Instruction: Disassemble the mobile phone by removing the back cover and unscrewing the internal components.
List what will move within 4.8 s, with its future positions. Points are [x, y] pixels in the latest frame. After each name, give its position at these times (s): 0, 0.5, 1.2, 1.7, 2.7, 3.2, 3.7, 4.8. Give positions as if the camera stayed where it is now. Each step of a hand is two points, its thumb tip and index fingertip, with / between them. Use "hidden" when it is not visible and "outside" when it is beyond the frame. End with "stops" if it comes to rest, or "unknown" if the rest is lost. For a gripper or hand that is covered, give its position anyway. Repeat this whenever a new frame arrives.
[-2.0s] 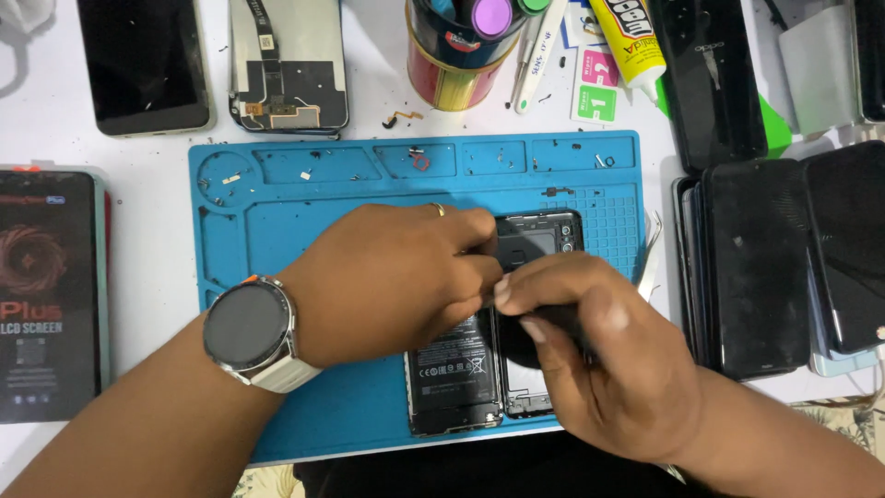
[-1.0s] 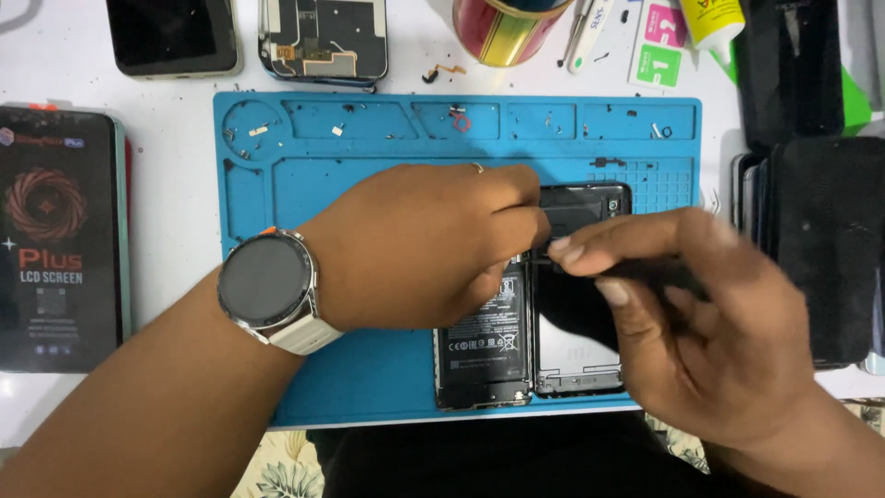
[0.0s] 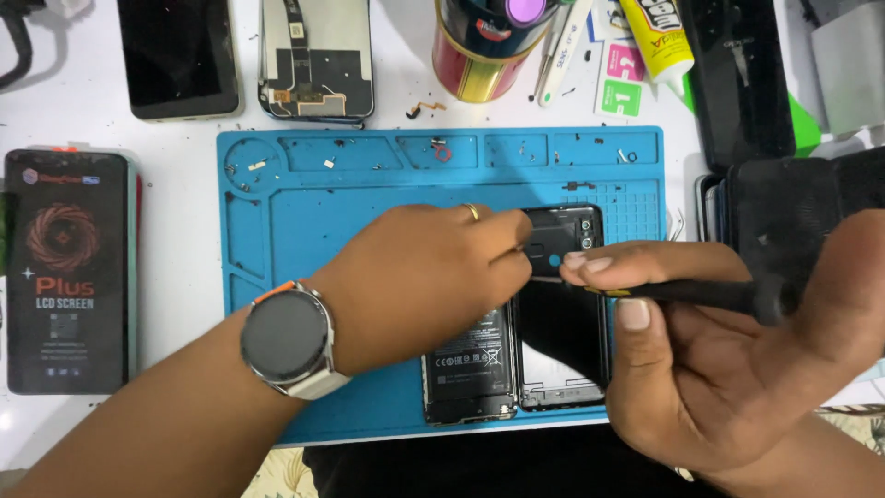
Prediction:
black and yellow screwdriver: [664, 290] [679, 287] [685, 286] [690, 282] [706, 270] [632, 243] [610, 233] [597, 227]
left hand: [468, 270]/[485, 285] [494, 265]/[500, 283] [501, 263]/[503, 284] [478, 259]/[489, 279] [437, 199]/[445, 178] [440, 213]/[424, 211] [430, 223]/[419, 234] [414, 222]/[416, 236]
right hand: [637, 303]/[848, 243] [651, 290]/[881, 239] [657, 286]/[881, 233] [664, 285]/outside [696, 273]/[706, 248] [617, 243]/[720, 196] [597, 235]/[691, 186] [587, 228]/[675, 184]

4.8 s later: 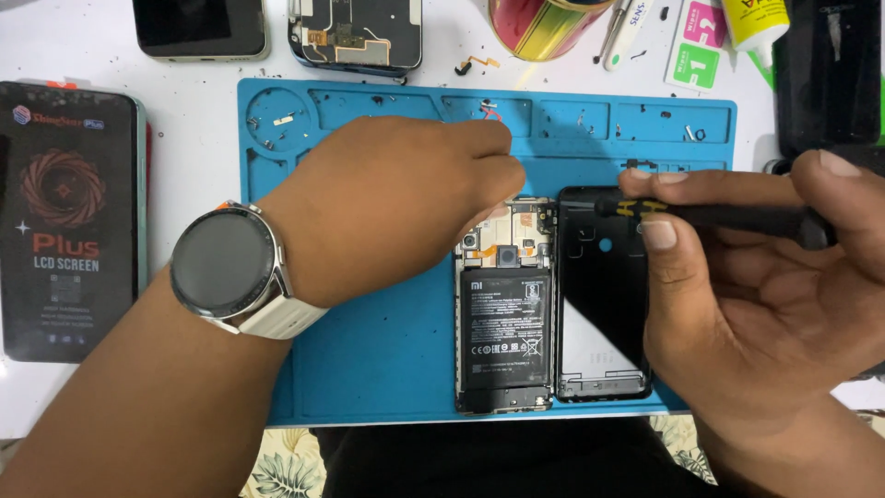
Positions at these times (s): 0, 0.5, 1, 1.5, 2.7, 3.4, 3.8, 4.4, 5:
black and yellow screwdriver: [689, 214] [687, 215] [656, 223] [663, 215] [671, 208] [686, 208] [684, 215] [674, 222] [694, 217]
left hand: [453, 196]/[456, 211] [470, 199]/[459, 210] [478, 196]/[459, 209] [490, 204]/[467, 206] [502, 212]/[472, 206] [484, 200]/[466, 203] [490, 204]/[472, 199] [489, 202]/[472, 200] [493, 169]/[467, 163]
right hand: [667, 214]/[815, 169] [662, 212]/[809, 168] [651, 216]/[722, 193] [631, 205]/[715, 176] [637, 228]/[795, 149] [675, 221]/[864, 130] [675, 224]/[866, 134] [653, 226]/[803, 160] [689, 221]/[878, 122]

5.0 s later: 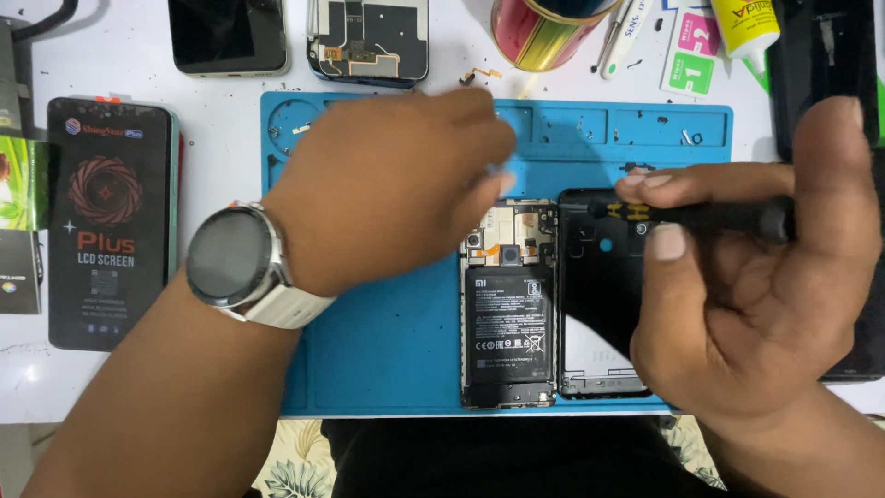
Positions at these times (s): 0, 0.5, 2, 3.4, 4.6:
black and yellow screwdriver: [680, 214] [673, 220] [672, 224] [727, 196] [631, 212]
teal phone with 'Plus LCD Screen' label: [111, 224] [111, 224] [111, 224] [56, 93] hidden
left hand: [493, 173]/[469, 168] outside [215, 200]/[70, 174] [79, 225]/[53, 190] [226, 1]/outside
right hand: [678, 219]/[845, 122] [647, 215]/[772, 151] [661, 235]/[759, 158] [688, 215]/[703, 174] [625, 230]/[632, 210]

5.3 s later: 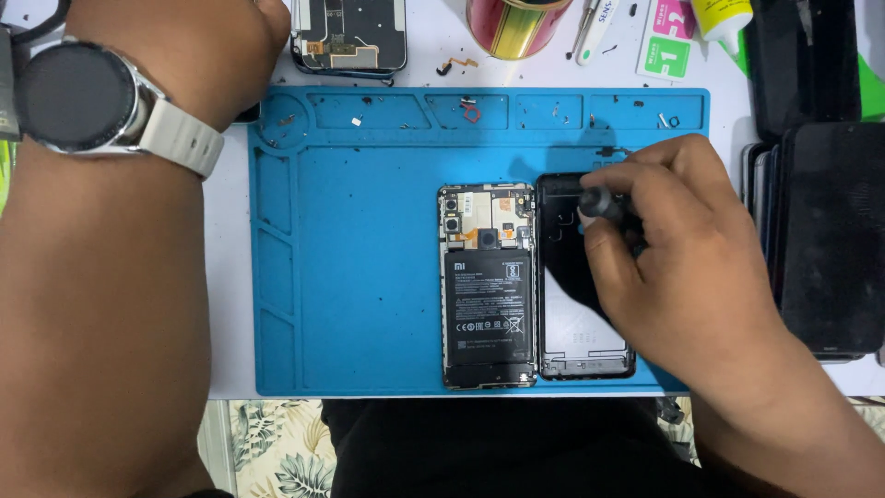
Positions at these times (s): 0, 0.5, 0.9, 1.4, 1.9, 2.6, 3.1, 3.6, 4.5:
black and yellow screwdriver: [606, 208] [599, 212] [596, 217] [597, 233] [596, 233] [662, 204] [703, 188] [668, 207] [621, 180]
opened phone with exposed battery: [487, 285] [487, 285] [487, 285] [487, 285] [487, 285] [487, 285] [487, 285] [487, 285] [502, 306]
black-screen phone with pale gold edge: hidden hidden hidden [100, 118] [153, 216] [152, 211] [145, 194] stops
teal phone with 'Plus LCD Screen' label: hidden [236, 118] [215, 147] [81, 229] [71, 216] [83, 200] stops
right hand: [606, 214]/[594, 177] [588, 221]/[588, 177] [578, 225]/[585, 179] [571, 234]/[578, 188] [569, 238]/[581, 189] [630, 197]/[637, 163] [653, 185]/[646, 156] [674, 189]/[671, 169] [600, 162]/[577, 183]

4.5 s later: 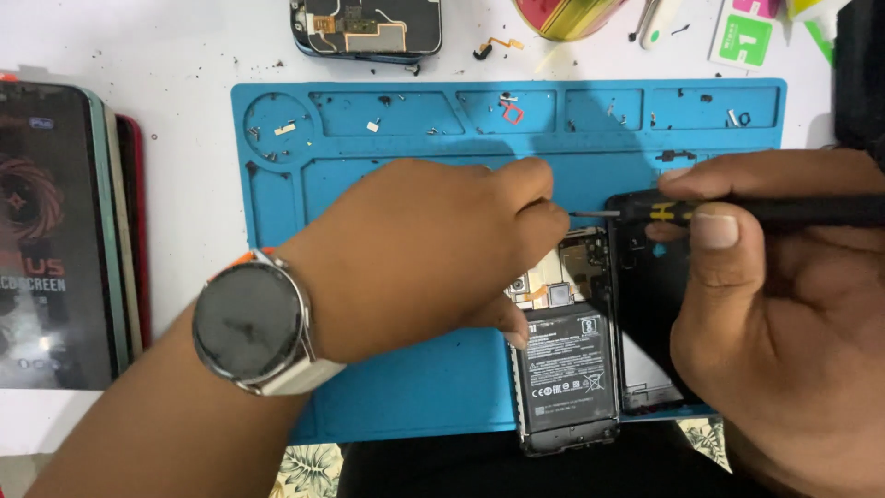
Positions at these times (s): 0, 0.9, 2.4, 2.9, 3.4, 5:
black and yellow screwdriver: [740, 212] [753, 227] hidden hidden [800, 197] outside
left hand: [513, 330]/[510, 243] [509, 306]/[504, 231] [510, 296]/[505, 221] [509, 297]/[506, 221] [524, 290]/[541, 226] [531, 211]/[538, 212]
right hand: [719, 191]/[669, 205] [708, 211]/[670, 215] unknown

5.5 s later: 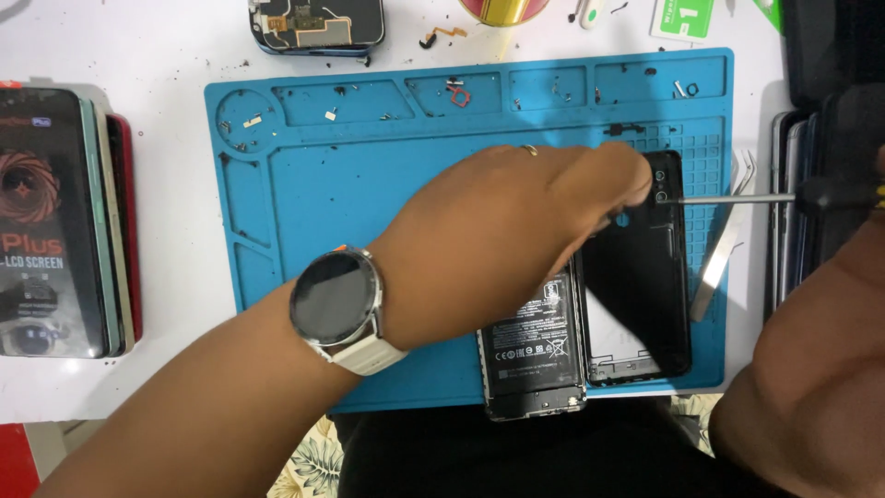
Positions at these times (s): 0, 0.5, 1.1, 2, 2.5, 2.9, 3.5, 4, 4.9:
black and yellow screwdriver: [730, 198] [643, 195] [600, 200] [537, 217] [539, 244] [565, 213] [540, 244] [573, 249] [666, 113]
left hand: [556, 224]/[614, 203] [435, 170]/[438, 156] [449, 204]/[451, 171] [451, 198]/[449, 182] [452, 200]/[449, 184] [454, 206]/[451, 209] [440, 212]/[440, 216] [445, 213]/[451, 206] [452, 209]/[437, 213]

